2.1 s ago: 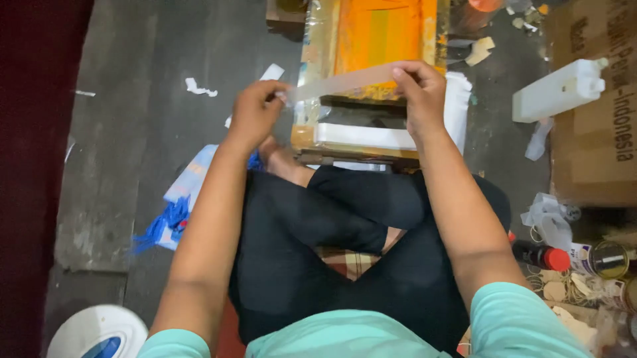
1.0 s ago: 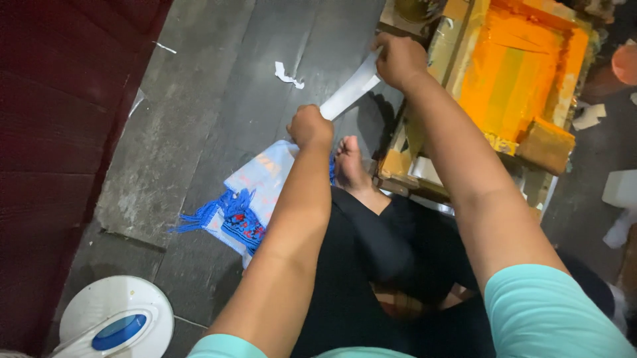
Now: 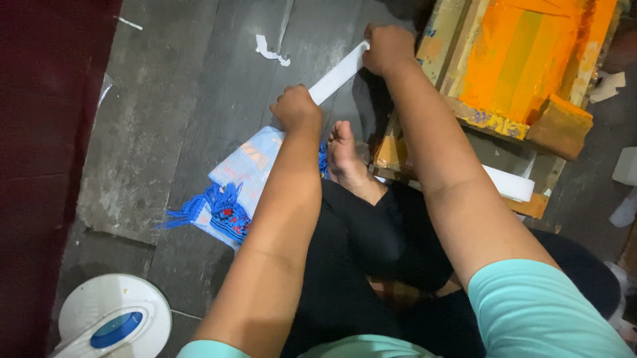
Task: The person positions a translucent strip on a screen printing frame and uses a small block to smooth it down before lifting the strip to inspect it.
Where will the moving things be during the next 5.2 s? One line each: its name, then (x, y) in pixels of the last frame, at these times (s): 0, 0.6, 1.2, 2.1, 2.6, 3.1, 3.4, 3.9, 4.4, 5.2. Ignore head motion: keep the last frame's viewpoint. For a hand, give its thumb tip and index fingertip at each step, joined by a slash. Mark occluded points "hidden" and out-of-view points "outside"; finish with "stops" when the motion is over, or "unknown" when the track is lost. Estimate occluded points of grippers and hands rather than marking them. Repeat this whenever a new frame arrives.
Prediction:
translucent plastic strip: (334, 78) (340, 73) (348, 82) stops
left hand: (309, 109)/(306, 98) (318, 95)/(300, 73) (440, 142)/(446, 113) (431, 176)/(438, 150) (433, 175)/(437, 151) (434, 174)/(441, 150) (439, 177)/(447, 150) (441, 174)/(448, 153) (444, 174)/(454, 152) (460, 171)/(471, 146)
right hand: (369, 53)/(368, 36) (382, 91)/(379, 66) (559, 166)/(578, 145) (489, 192)/(490, 167) (486, 194)/(491, 169) (491, 194)/(494, 169) (496, 194)/(502, 169) (499, 193)/(506, 172) (499, 192)/(505, 170) (502, 187)/(510, 165)

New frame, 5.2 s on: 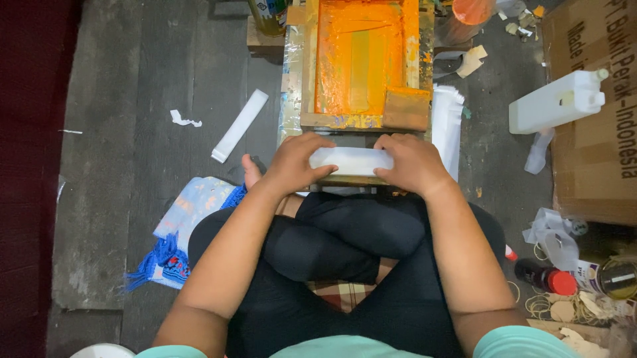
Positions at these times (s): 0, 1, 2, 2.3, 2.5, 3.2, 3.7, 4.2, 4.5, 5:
translucent plastic strip: (351, 159) (357, 120) (357, 119) (361, 119) (361, 117) (399, 139) (394, 132) (377, 123) (366, 120) (346, 114)
left hand: (334, 169)/(334, 146) (299, 119)/(304, 106) (293, 115)/(295, 109) (295, 117)/(295, 108) (295, 117)/(294, 108) (335, 135)/(333, 123) (335, 133)/(333, 122) (312, 122)/(314, 113) (301, 118)/(301, 106) (283, 112)/(284, 100)
right hand: (377, 171)/(379, 151) (386, 129)/(387, 107) (393, 125)/(404, 103) (404, 118)/(407, 100) (392, 124)/(389, 105) (354, 136)/(351, 145) (359, 132)/(357, 140) (370, 123)/(371, 129) (375, 125)/(375, 131) (381, 115)/(382, 117)

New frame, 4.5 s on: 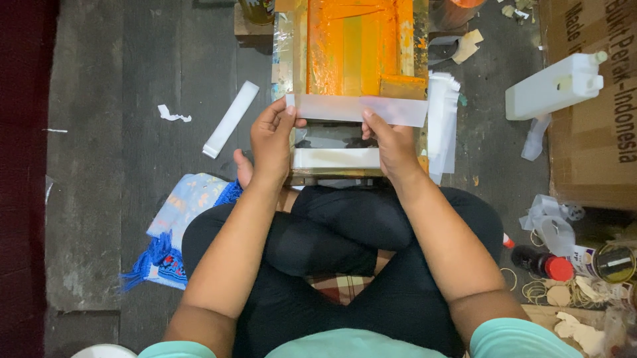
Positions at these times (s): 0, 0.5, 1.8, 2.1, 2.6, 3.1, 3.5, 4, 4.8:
translucent plastic strip: (357, 109) (337, 104) (302, 118) (306, 127) (303, 125) (309, 119) (316, 114) (333, 107) (337, 103)
left hand: (290, 109)/(290, 97) (271, 104)/(272, 91) (307, 114)/(315, 93) (328, 126)/(335, 106) (325, 121)/(335, 110) (313, 113)/(322, 110) (306, 109)/(314, 106) (293, 105)/(301, 109) (278, 100)/(275, 95)
right hand: (367, 115)/(368, 121) (373, 104)/(374, 107) (359, 121)/(355, 102) (345, 130)/(345, 114) (348, 129)/(351, 119) (363, 118)/(365, 110) (370, 113)/(372, 106) (390, 106)/(392, 99) (396, 106)/(395, 99)

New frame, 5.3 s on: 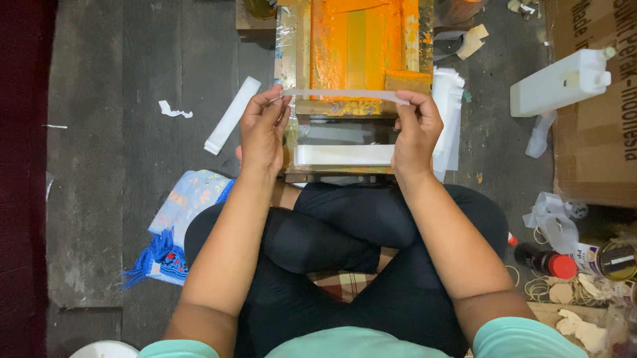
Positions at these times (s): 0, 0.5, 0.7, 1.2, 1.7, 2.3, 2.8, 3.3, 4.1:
translucent plastic strip: (340, 93) (340, 99) (341, 97) (343, 100) (350, 98) (381, 109) (397, 117) (390, 121) (375, 117)
left hand: (281, 101)/(278, 94) (280, 105)/(276, 95) (282, 107)/(279, 92) (287, 104)/(278, 90) (288, 104)/(281, 91) (319, 119)/(314, 99) (336, 131)/(335, 109) (333, 125)/(335, 112) (313, 110)/(307, 102)
right hand: (401, 103)/(398, 96) (405, 113)/(399, 100) (405, 120)/(401, 93) (394, 103)/(402, 91) (388, 104)/(394, 80) (363, 117)/(358, 110) (350, 125)/(346, 130) (357, 129)/(350, 105) (367, 120)/(363, 101)

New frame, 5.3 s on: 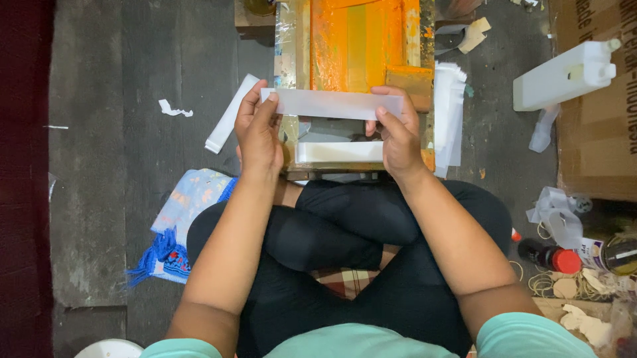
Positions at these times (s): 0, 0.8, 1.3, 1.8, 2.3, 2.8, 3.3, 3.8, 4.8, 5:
translucent plastic strip: (332, 104) (327, 102) (311, 110) (292, 125) (288, 124) (300, 122) (313, 120) (326, 115) (353, 100) (355, 100)
left hand: (276, 96)/(265, 83) (268, 95)/(262, 83) (302, 106)/(309, 83) (340, 123)/(352, 106) (337, 118)/(356, 108) (327, 112)/(345, 105) (325, 114)/(343, 108) (321, 114)/(341, 105) (295, 100)/(309, 95) (293, 98)/(306, 91)
right hand: (380, 108)/(376, 88) (385, 103)/(379, 86) (368, 111)/(364, 97) (348, 128)/(347, 120) (340, 129)/(341, 127) (352, 119)/(350, 118) (366, 111)/(362, 109) (377, 105)/(374, 106) (404, 96)/(405, 98) (406, 96)/(407, 97)

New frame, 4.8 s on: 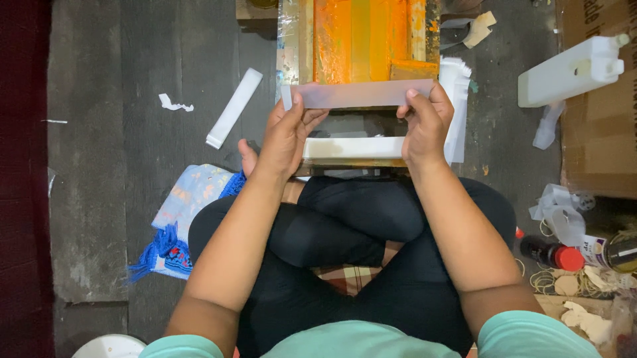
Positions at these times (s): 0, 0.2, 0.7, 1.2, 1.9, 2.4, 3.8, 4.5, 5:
translucent plastic strip: (357, 94) (359, 95) (349, 105) (347, 107) (358, 110) (378, 89) (364, 126) (357, 155) (353, 105)
wooden screen printing frame with orange ink: (361, 35) (361, 35) (361, 35) (361, 35) (361, 35) (361, 35) (361, 36) (361, 23) outside
small wooden squeegee block: (414, 72) (414, 72) (414, 72) (414, 72) (414, 72) (414, 72) (408, 83) (416, 75) hidden
left hand: (298, 94)/(312, 89) (296, 92)/(309, 85) (301, 93)/(308, 90) (300, 95)/(303, 88) (311, 98)/(313, 92) (329, 107)/(329, 104) (352, 147)/(360, 137) (340, 168)/(353, 153) (344, 118)/(346, 97)
right hand: (409, 91)/(410, 94) (411, 91)/(412, 93) (385, 102)/(388, 99) (373, 121)/(373, 114) (364, 137)/(369, 127) (384, 100)/(388, 101) (380, 115)/(392, 69) (387, 86)/(407, 69) (404, 20)/outside

